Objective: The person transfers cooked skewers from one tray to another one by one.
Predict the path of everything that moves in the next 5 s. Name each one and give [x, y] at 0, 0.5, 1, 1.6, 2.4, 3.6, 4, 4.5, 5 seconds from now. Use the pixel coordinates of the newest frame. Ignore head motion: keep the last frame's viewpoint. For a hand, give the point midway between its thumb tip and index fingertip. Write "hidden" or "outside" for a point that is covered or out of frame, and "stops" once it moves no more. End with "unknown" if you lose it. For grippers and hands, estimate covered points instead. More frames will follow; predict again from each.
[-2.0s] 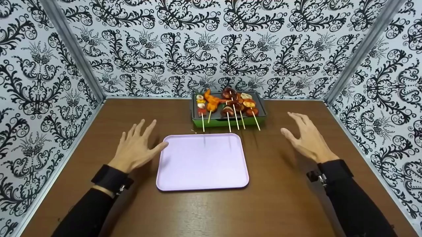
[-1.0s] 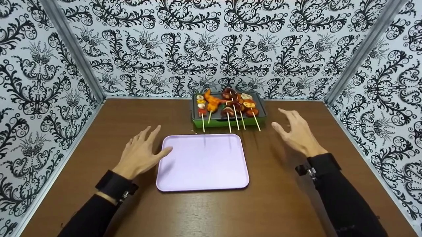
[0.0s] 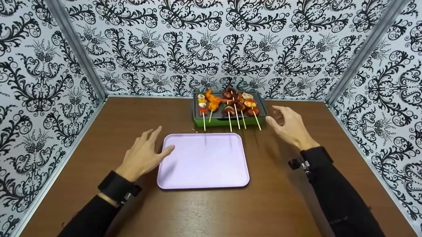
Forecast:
left hand: [168, 138] [167, 141] [168, 143] [167, 146] [165, 150] [163, 153] stops
right hand: [272, 114] [267, 114] [263, 115] [260, 118] [257, 121] stops

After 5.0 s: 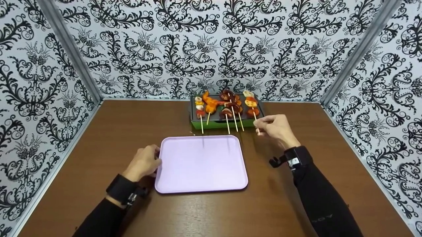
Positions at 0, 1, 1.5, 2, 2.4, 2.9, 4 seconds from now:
skewer with lotus root, yellow slice and mushroom: [251, 104] [240, 109] [225, 114] [207, 124] [195, 134] [184, 146] [169, 157]
right hand: [256, 125] [244, 134] [231, 142] [215, 154] [203, 165] [192, 175] [168, 186]

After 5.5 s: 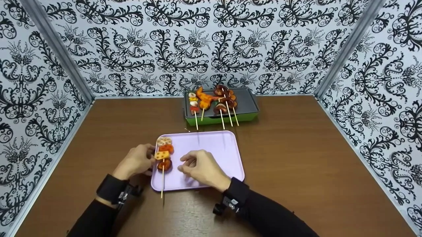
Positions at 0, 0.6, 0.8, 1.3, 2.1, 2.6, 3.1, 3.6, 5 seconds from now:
right hand: [181, 167] [194, 154] [199, 149] [213, 133] [229, 116] [231, 113] [230, 113] stops

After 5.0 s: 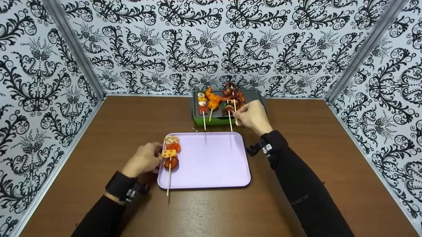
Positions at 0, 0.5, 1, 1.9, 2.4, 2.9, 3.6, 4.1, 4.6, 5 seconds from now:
skewer with dark red curled pieces: [233, 95] [231, 95] [227, 96] [213, 107] [203, 115] [197, 122] [190, 134] [188, 141] [186, 147] [185, 150]
right hand: [236, 117] [235, 120] [230, 127] [218, 140] [209, 150] [202, 158] [196, 170] [193, 175] [189, 180] [187, 183]

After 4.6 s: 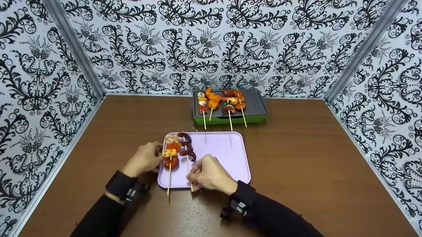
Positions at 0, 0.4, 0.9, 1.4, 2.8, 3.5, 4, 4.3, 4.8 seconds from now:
right hand: [190, 180] [188, 182] [187, 182] [186, 183] [200, 156] [215, 137] [226, 126] [231, 117] [230, 115]

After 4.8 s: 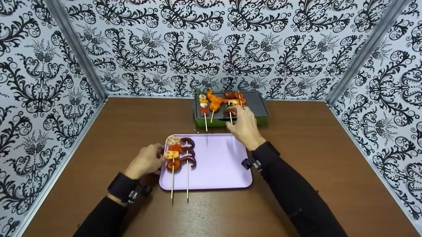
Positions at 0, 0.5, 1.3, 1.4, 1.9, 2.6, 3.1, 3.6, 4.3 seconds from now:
right hand: [231, 117] [232, 119] [232, 122] [232, 123] [233, 124] [234, 122] [232, 123] [231, 126] [230, 135]

